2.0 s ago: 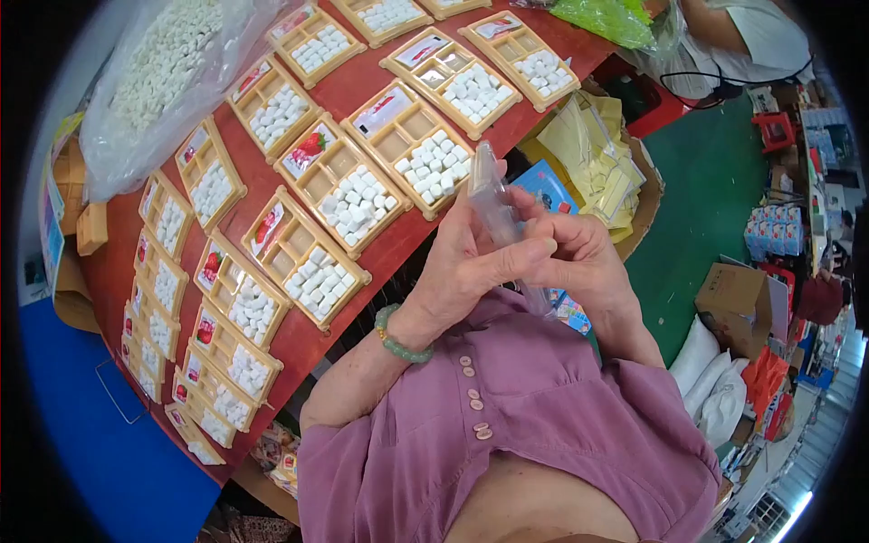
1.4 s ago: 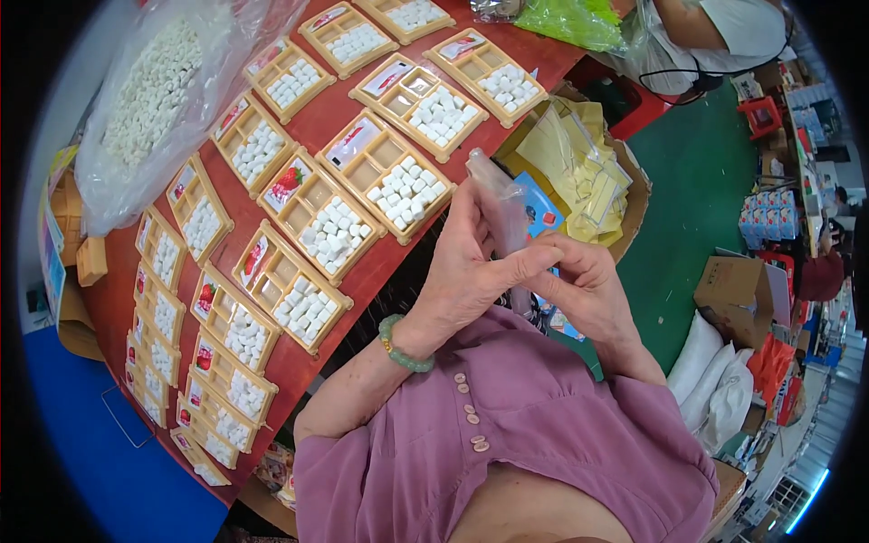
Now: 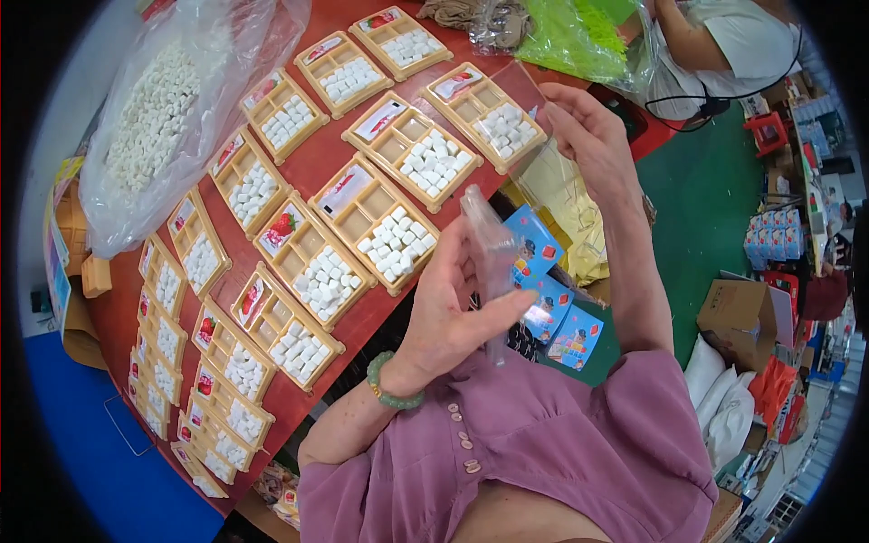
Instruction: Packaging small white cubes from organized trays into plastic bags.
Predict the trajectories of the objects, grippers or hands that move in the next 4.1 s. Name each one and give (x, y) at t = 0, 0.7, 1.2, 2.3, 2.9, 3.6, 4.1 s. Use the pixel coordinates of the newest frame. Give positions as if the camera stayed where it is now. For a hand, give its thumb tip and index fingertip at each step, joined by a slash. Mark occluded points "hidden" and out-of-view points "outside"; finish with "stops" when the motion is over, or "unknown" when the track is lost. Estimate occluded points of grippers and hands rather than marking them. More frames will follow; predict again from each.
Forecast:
stack of clear plastic lids: (492, 261) (493, 283) (486, 280) (551, 215) (542, 261) (522, 285) (493, 300)
clear plastic lid: (505, 111) (486, 112) (490, 112) (482, 113) (481, 120) (477, 115) (475, 98)
left hand: (532, 300)/(494, 215) (524, 337)/(492, 239) (514, 336)/(482, 238) (546, 250)/(506, 199) (543, 310)/(500, 226) (530, 335)/(493, 243) (525, 309)/(514, 251)
right hand: (549, 106)/(540, 90) (511, 86)/(512, 77) (512, 86)/(515, 73) (509, 89)/(501, 76) (503, 90)/(496, 65) (474, 131)/(463, 90) (472, 110)/(466, 71)

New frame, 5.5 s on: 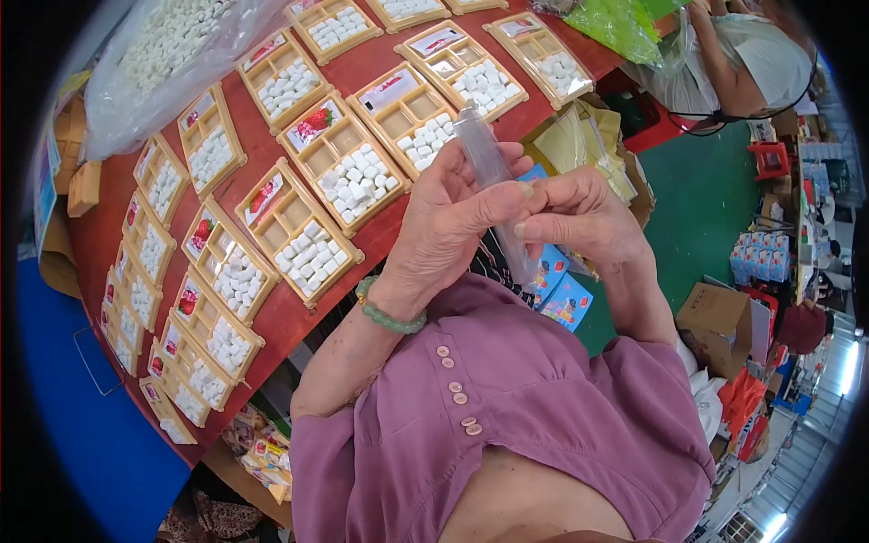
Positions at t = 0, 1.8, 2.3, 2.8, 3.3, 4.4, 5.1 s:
stack of clear plastic lids: (496, 190) (534, 194) (483, 179) (489, 124) (363, 130) (280, 164) (290, 279)
left hand: (516, 189)/(503, 135) (564, 211)/(523, 158) (508, 189)/(488, 132) (521, 164)/(488, 120) (419, 145)/(350, 105) (353, 189)/(252, 167) (342, 278)/(268, 213)
right hand: (524, 229)/(516, 234) (556, 229)/(559, 232) (555, 29)/(549, 18) outside (506, 38)/(483, 27) (362, 159)/(352, 140) (374, 275)/(358, 231)

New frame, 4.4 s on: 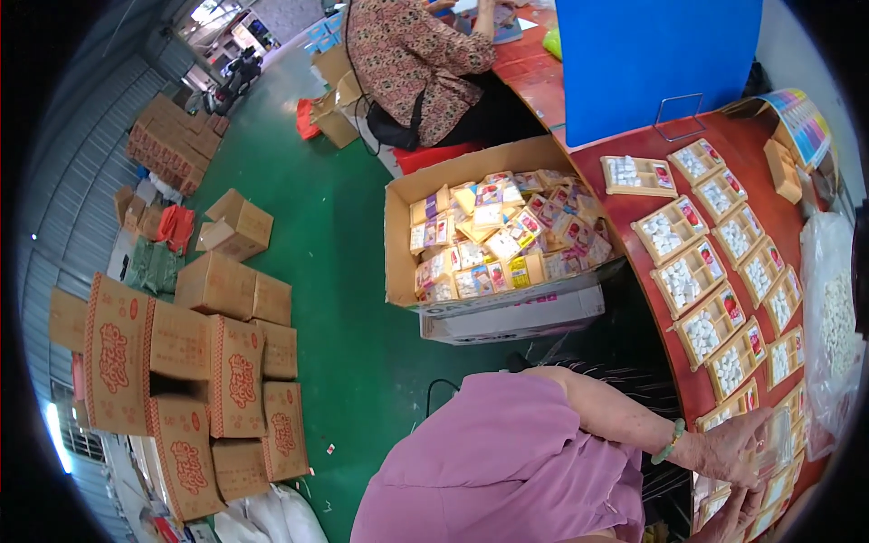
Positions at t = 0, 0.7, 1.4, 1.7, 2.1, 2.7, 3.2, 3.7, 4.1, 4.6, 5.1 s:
stack of clear plastic lids: (767, 445) (733, 440) (721, 481) (722, 475) (719, 475) hidden hidden hidden hidden (730, 461) (716, 473)
left hand: (744, 485)/(770, 416) (723, 474)/(756, 430) (713, 502)/(738, 475) (713, 496)/(736, 471) (713, 494)/(730, 469) (735, 395)/(777, 404) (727, 347)/(771, 386) (723, 317)/(777, 358) (723, 312)/(782, 352) (715, 481)/(747, 441) (707, 496)/(738, 464)
right hand: (745, 483)/(750, 476) (711, 486)/(728, 481) (733, 542)/(734, 542) (735, 534)/(736, 533) stops

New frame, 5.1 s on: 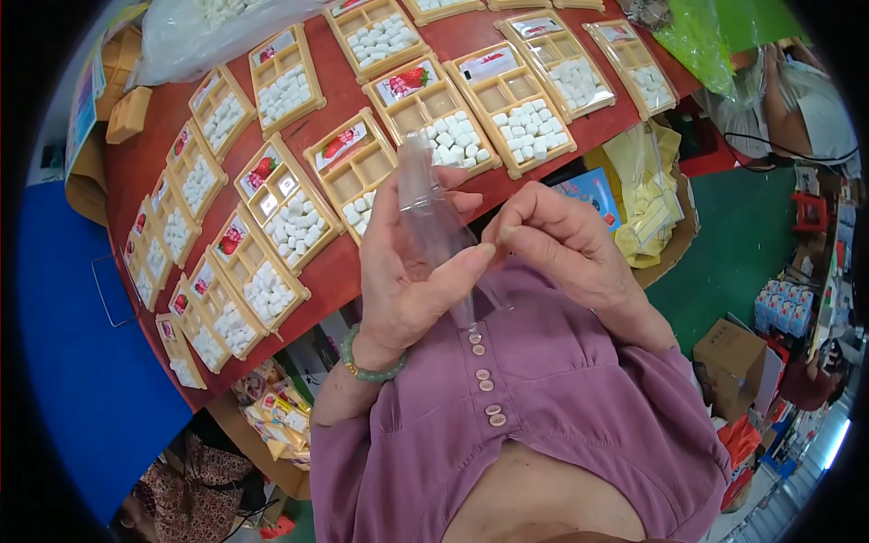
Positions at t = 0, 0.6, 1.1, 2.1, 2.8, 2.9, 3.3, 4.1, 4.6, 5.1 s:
stack of clear plastic lids: (440, 233) (449, 222) (467, 192) (523, 218) (512, 225) (512, 224) (505, 229) (444, 228) (419, 243) (410, 218)
clear plastic lid: hidden (528, 184) (520, 123) (505, 110) (507, 111) (505, 110) (508, 113) (506, 102) (511, 87) (515, 92)
left hand: (482, 252)/(433, 153) (490, 233)/(449, 145) (511, 224)/(468, 130) (528, 277)/(494, 149) (516, 281)/(479, 155) (517, 283)/(482, 157) (511, 288)/(486, 163) (479, 304)/(445, 178) (365, 213)/(439, 173) (404, 212)/(415, 150)
right hand: (509, 249)/(501, 246) (581, 178)/(573, 158) (574, 105)/(572, 80) (552, 119)/(558, 101) (555, 93)/(560, 82) (553, 92)/(558, 83) (553, 97)/(555, 86) (480, 123)/(467, 75) (486, 102)/(484, 59) (448, 270)/(447, 262)

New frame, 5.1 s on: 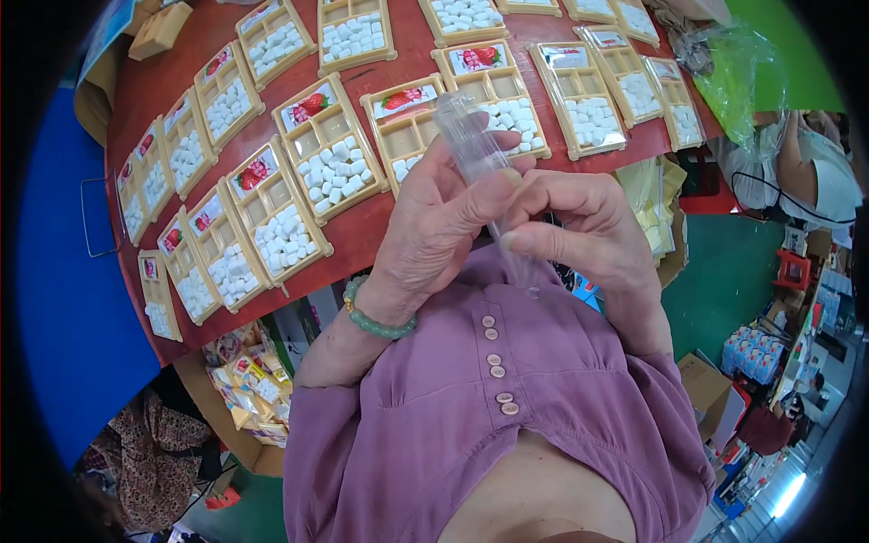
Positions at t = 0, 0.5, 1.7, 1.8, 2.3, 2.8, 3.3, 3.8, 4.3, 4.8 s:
stack of clear plastic lids: (486, 183) (496, 185) (498, 200) (484, 203) (447, 176) (441, 163) (452, 180) (460, 191) (396, 234) (375, 228)
clear plastic lid: hidden hidden (536, 186) (525, 161) (498, 167) (495, 126) (512, 161) (501, 183) (473, 253) (567, 156)
left hand: (498, 173)/(495, 122) (523, 185)/(509, 131) (542, 211)/(495, 136) (522, 213)/(478, 138) (487, 200)/(431, 113) (481, 157)/(426, 100) (507, 186)/(451, 120) (524, 228)/(445, 127) (460, 287)/(407, 158) (434, 284)/(396, 152)
right hand: (516, 241)/(511, 234) (530, 224)/(521, 228) (590, 200)/(580, 192) (579, 202)/(572, 198) (681, 44)/(676, 33) (673, 19)/(672, 10) (576, 167)/(557, 165) (529, 215)/(536, 214) (501, 259)/(502, 230) (613, 138)/(603, 102)

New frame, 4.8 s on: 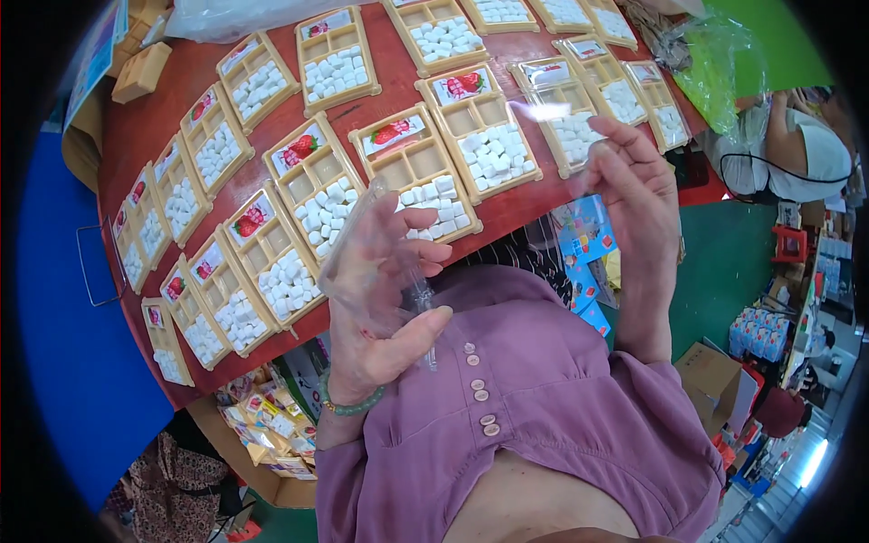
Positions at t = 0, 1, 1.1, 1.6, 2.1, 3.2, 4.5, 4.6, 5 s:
stack of clear plastic lids: (380, 271) (524, 215) (526, 215) (488, 274) (492, 272) (503, 259) (330, 283) (336, 281) (379, 256)
clear plastic lid: (559, 176) (596, 198) (589, 173) (496, 142) (477, 126) (472, 127) (481, 124) stops
clear plastic lid: hidden hidden hidden hidden hidden hidden (382, 214) (399, 205) (411, 178)
left hand: (443, 321)/(392, 193) (477, 251)/(477, 204) (479, 252)/(480, 198) (457, 332)/(462, 224) (452, 324)/(468, 219) (458, 317)/(472, 211) (378, 278)/(326, 200) (392, 273)/(329, 199) (421, 288)/(352, 197)
right hand: (604, 155)/(590, 118) (641, 170)/(617, 144) (630, 163)/(608, 134) (539, 110)/(533, 83) (517, 104)/(519, 81) (516, 110)/(513, 89) (438, 256)/(417, 194) (455, 228)/(441, 160) (464, 189)/(462, 138)

